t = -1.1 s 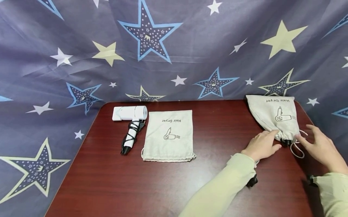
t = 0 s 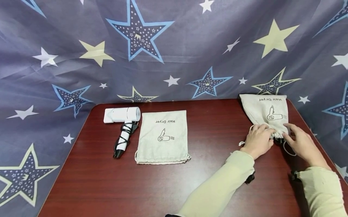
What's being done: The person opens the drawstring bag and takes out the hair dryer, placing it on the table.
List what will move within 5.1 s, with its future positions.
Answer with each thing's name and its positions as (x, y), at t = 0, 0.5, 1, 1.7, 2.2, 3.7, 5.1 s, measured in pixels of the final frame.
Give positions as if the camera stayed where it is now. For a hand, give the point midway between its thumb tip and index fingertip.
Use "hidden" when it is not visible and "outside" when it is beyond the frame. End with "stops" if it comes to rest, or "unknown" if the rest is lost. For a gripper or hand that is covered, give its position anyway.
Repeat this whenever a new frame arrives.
beige drawstring hair dryer bag: (268, 114) (267, 114) (263, 115) (256, 115) (252, 116) (235, 118) (225, 121)
left hand: (268, 136) (266, 136) (261, 137) (254, 139) (250, 139) (235, 143) (223, 146)
right hand: (277, 129) (276, 129) (272, 130) (265, 131) (260, 132) (244, 135) (231, 138)

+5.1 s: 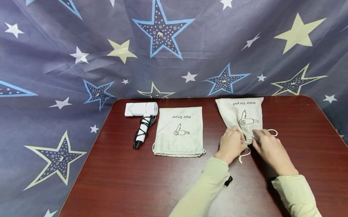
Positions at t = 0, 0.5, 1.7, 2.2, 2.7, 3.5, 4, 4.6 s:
beige drawstring hair dryer bag: (242, 118) (236, 118) (227, 119) stops
dark teal hair dryer: hidden (244, 148) (235, 148) stops
left hand: (239, 143) (233, 143) (223, 143) (225, 145) (225, 143) (224, 143) stops
right hand: (248, 135) (242, 135) (232, 135) (234, 139) (234, 138) (235, 138) (235, 137) (238, 136)

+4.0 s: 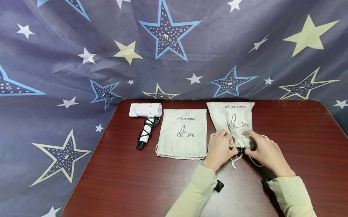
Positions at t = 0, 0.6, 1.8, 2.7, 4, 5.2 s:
left hand: (229, 147) (226, 146) (225, 146) (222, 144) (222, 143) (219, 142)
right hand: (240, 141) (243, 140) (246, 140) (247, 140) (250, 139) (254, 140)

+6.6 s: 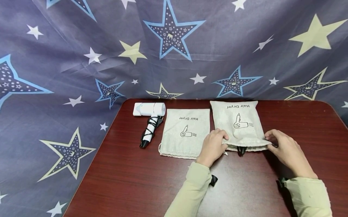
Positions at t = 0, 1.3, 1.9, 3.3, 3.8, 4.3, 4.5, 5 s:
left hand: (221, 142) (219, 141) (223, 143) (225, 146) (228, 148) (230, 149) (232, 150) (235, 152)
right hand: (261, 141) (265, 141) (262, 142) (243, 141) (246, 141) (247, 141) stops

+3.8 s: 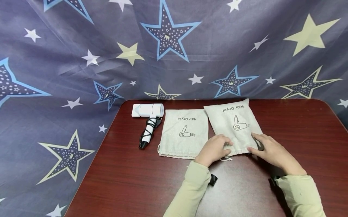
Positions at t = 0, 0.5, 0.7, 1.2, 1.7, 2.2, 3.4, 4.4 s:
left hand: (226, 147) (229, 148) (230, 149) (233, 151) (235, 153) (236, 156) (212, 123) (208, 115)
right hand: (244, 140) (245, 140) (246, 140) (247, 139) (248, 139) (249, 138) (260, 145) (255, 141)

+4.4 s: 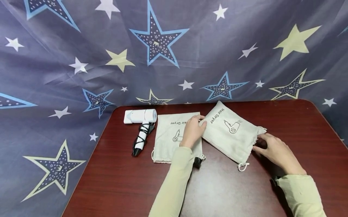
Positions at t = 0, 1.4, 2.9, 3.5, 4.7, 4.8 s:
right hand: (248, 143) (250, 143) (257, 142) (254, 139) stops

